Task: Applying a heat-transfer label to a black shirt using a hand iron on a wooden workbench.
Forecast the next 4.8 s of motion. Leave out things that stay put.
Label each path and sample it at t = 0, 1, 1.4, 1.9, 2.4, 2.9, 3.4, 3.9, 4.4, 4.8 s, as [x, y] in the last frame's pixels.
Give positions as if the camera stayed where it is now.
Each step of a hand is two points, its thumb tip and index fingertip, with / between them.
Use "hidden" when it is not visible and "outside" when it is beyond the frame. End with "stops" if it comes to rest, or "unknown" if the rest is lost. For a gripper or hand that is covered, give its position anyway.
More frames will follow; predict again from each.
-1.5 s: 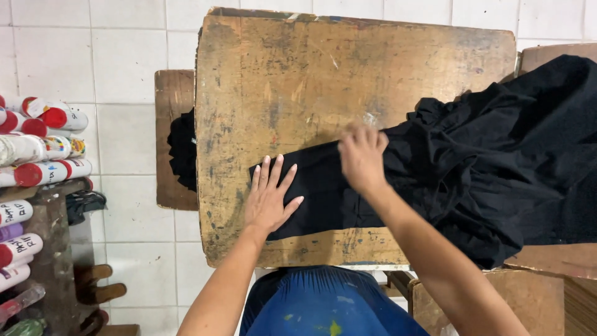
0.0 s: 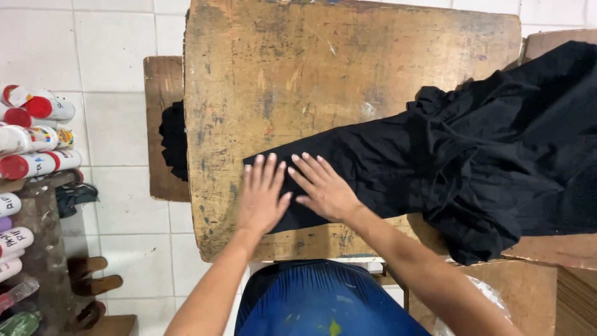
black shirt: [452, 154] [442, 168] [451, 162] stops
left hand: [293, 196]/[287, 165] [257, 213]/[261, 203] [286, 209]/[280, 198] [299, 201]/[296, 184] [277, 211]/[277, 191] [264, 219]/[266, 194] [274, 221]/[278, 189] [277, 223]/[280, 185] [272, 222]/[276, 186] [266, 231]/[274, 188]
right hand: [298, 192]/[294, 165] [288, 222]/[288, 222] [277, 227]/[278, 226] [276, 232]/[278, 230] [330, 207]/[331, 186] [326, 207]/[324, 183] [378, 175]/[392, 169] [386, 162]/[393, 166] [342, 217]/[342, 207] [325, 220]/[323, 197]

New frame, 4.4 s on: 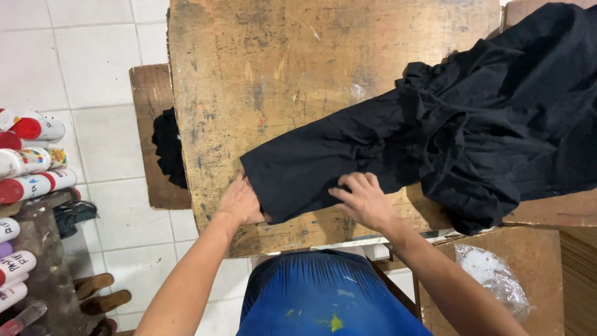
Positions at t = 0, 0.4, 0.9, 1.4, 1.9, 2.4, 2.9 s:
left hand: [273, 215]/[272, 179] [267, 223]/[270, 180] [264, 218]/[255, 191] [288, 206]/[274, 176] [278, 203]/[258, 156] [266, 215]/[239, 163] [264, 245]/[239, 214]
right hand: [340, 200]/[340, 190] [323, 205]/[319, 182] [291, 206]/[287, 176] [298, 185]/[297, 154] [287, 192]/[287, 155] [296, 209]/[292, 175] [362, 256]/[373, 236]

